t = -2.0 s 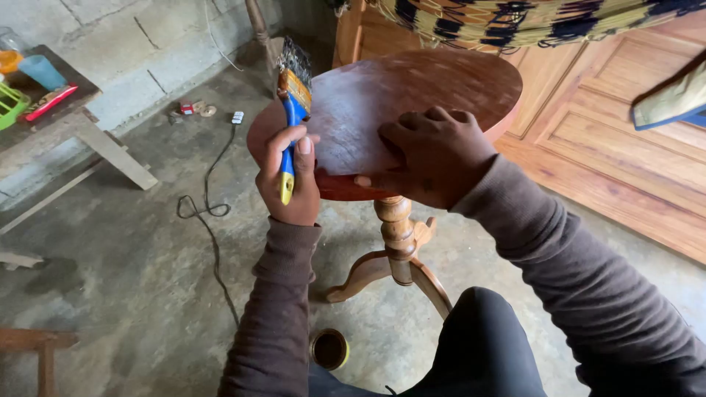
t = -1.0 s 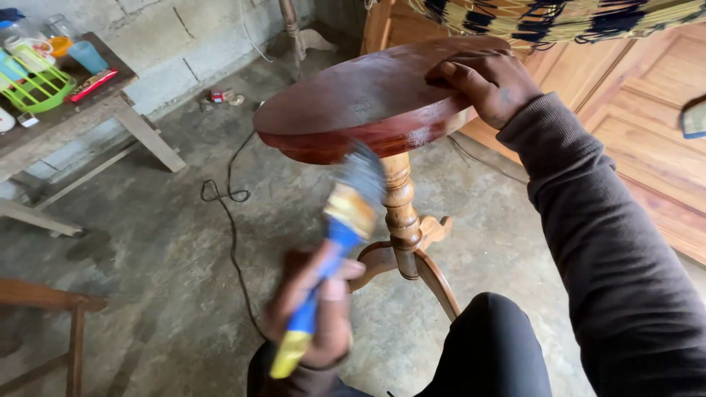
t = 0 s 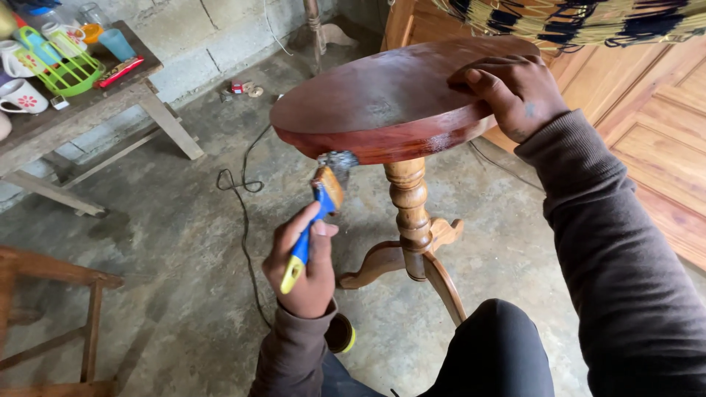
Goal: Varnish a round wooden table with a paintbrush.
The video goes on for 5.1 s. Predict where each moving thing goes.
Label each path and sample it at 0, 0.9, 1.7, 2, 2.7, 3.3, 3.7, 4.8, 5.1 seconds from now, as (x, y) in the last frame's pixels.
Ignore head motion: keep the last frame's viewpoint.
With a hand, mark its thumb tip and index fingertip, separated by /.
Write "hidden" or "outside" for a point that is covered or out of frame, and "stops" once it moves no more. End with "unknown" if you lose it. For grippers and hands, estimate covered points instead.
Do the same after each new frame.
blue and yellow paintbrush: (320, 210) (459, 216) (477, 223) (410, 223) (283, 213) (283, 235) (287, 235) (312, 277) (329, 248)
round wooden pedestal table: (404, 100) (411, 101) (408, 101) (402, 103) (392, 105) (409, 118) (418, 122) (384, 123) (391, 115)
left hand: (319, 224)/(313, 205) (475, 240)/(473, 210) (489, 254)/(489, 223) (428, 249)/(420, 223) (285, 227)/(279, 213) (287, 259)/(287, 239) (274, 258)/(285, 247) (308, 309)/(303, 287) (336, 274)/(333, 256)
right hand: (477, 76)/(457, 81) (489, 74)/(464, 86) (487, 75)/(462, 88) (483, 77)/(460, 90) (483, 81)/(460, 88) (494, 130)/(483, 101) (503, 133)/(497, 111) (472, 130)/(464, 113) (475, 116)/(475, 98)

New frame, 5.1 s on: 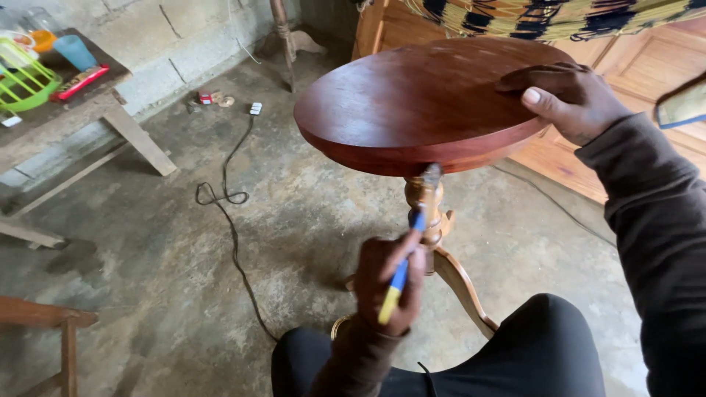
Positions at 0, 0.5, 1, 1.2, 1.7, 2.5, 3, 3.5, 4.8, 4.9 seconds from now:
blue and yellow paintbrush: (416, 232) (387, 218) (529, 217) (521, 218) (413, 217) (457, 208) (355, 211) (502, 231) (413, 72) (416, 68)
round wooden pedestal table: (434, 106) (448, 99) (464, 99) (467, 99) (467, 94) (466, 95) (465, 95) (460, 95) (469, 93) (473, 92)
left hand: (424, 256)/(424, 238) (392, 235)/(385, 220) (539, 238)/(546, 214) (523, 238)/(527, 217) (422, 234)/(418, 218) (462, 232)/(460, 215) (361, 229)/(354, 214) (505, 256)/(514, 237) (431, 94)/(420, 87) (434, 90)/(422, 83)
right hand: (526, 98)/(513, 84) (535, 87)/(519, 75) (548, 84)/(522, 80) (547, 81)/(523, 78) (542, 75)/(519, 76) (540, 75)/(517, 77) (541, 75)/(518, 76) (542, 74)/(517, 75) (541, 73)/(514, 74) (548, 67)/(515, 76)

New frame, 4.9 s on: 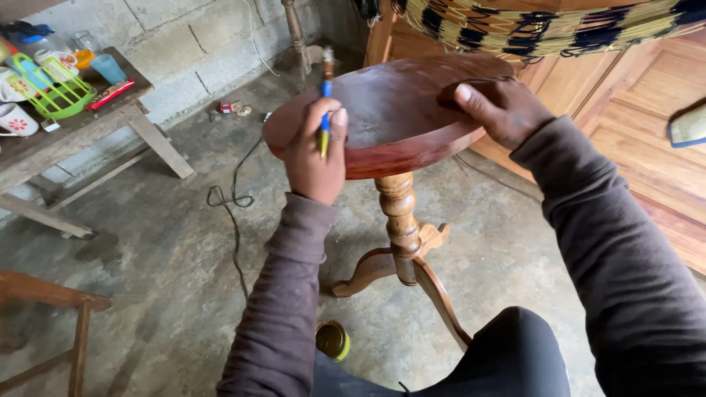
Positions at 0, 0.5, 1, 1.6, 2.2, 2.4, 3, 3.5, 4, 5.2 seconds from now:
blue and yellow paintbrush: (327, 94) (309, 100) (320, 105) (309, 103) (318, 83) (318, 85) (420, 241) (436, 225) (367, 229) (448, 231)
round wooden pedestal table: (392, 115) (391, 120) (396, 123) (408, 133) (422, 132) (425, 132) (433, 129) (438, 131) (438, 132) (429, 133)
left hand: (342, 114)/(337, 107) (324, 114)/(320, 109) (336, 126)/(330, 119) (318, 124)/(313, 112) (322, 101)/(320, 93) (321, 106)/(318, 94) (410, 265)/(405, 237) (432, 244)/(426, 218) (374, 244)/(364, 223) (472, 252)/(463, 223)
right hand: (460, 93)/(448, 99) (496, 64)/(469, 77) (504, 74)/(480, 85) (526, 93)/(500, 106) (535, 107)/(512, 119) (536, 111)/(515, 122) (551, 107)/(524, 115) (555, 113)/(527, 118) stops

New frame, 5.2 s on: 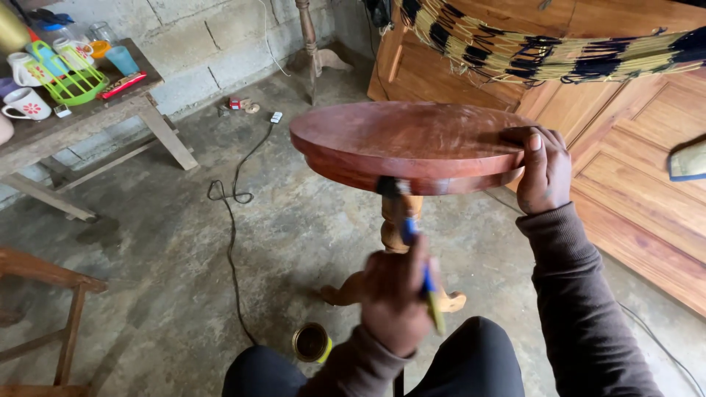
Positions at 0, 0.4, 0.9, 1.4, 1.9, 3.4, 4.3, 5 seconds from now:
blue and yellow paintbrush: (411, 239) (423, 236) (400, 234) (423, 234) (408, 237) (311, 229) (292, 251) (319, 250)
left hand: (433, 262)/(424, 233) (436, 266)/(428, 237) (416, 254)/(407, 229) (437, 259)/(429, 231) (429, 259)/(419, 235) (370, 218)/(357, 213) (311, 248)/(311, 245) (298, 266)/(297, 250)

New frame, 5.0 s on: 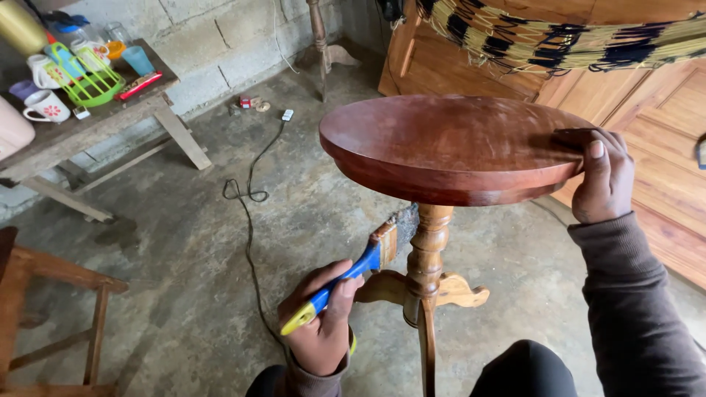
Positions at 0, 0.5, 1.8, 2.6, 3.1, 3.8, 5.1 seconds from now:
blue and yellow paintbrush: (366, 261) (338, 225) (446, 257) (540, 255) (382, 256) (452, 154) (471, 202)
round wooden pedestal table: (458, 147) (455, 140) (457, 140) (462, 142) (463, 145) (474, 155) (498, 175)
left hand: (346, 279)/(343, 262) (323, 237)/(321, 224) (447, 273)/(436, 254) (544, 282)/(532, 259) (374, 308)/(362, 272) (466, 199)/(459, 176) (491, 265)/(482, 239)
right hand: (596, 141)/(558, 142) (590, 128)/(555, 132) (585, 136)/(548, 132) (592, 140)/(555, 134) (592, 144)/(555, 137) (598, 223)/(617, 192) (437, 249)/(441, 230)

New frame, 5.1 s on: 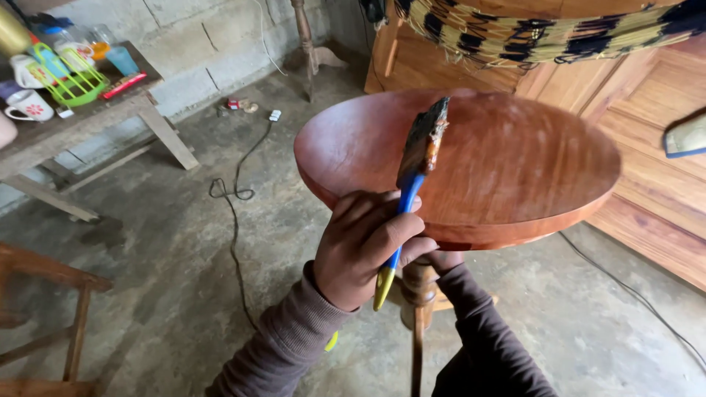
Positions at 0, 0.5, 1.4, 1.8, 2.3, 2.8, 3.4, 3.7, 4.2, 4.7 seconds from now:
blue and yellow paintbrush: (410, 187) (374, 223) (391, 138) (377, 130) (359, 149) (351, 152) (320, 187) (319, 171) (343, 124) (364, 81)
round wooden pedestal table: (458, 168) (498, 165) (507, 121) (488, 107) (458, 118) (444, 115) (428, 124) (430, 120) (469, 106) (479, 82)
left hand: (432, 246)/(417, 220) (403, 272)/(372, 253) (413, 196)/(386, 165) (410, 182)/(376, 149) (374, 179)/(356, 166) (366, 177)/(347, 167) (374, 227)/(326, 201) (361, 208)/(323, 188) (371, 159)/(341, 140) (392, 105)/(364, 93)
right hand: (411, 242)/(416, 224) (460, 264)/(466, 245) (460, 213)/(466, 193) (456, 205)/(464, 179) (438, 206)/(446, 185) (435, 194)/(433, 165) (422, 204)/(425, 165) (423, 201)/(427, 171) (443, 182)/(449, 159) (442, 160)/(456, 133)

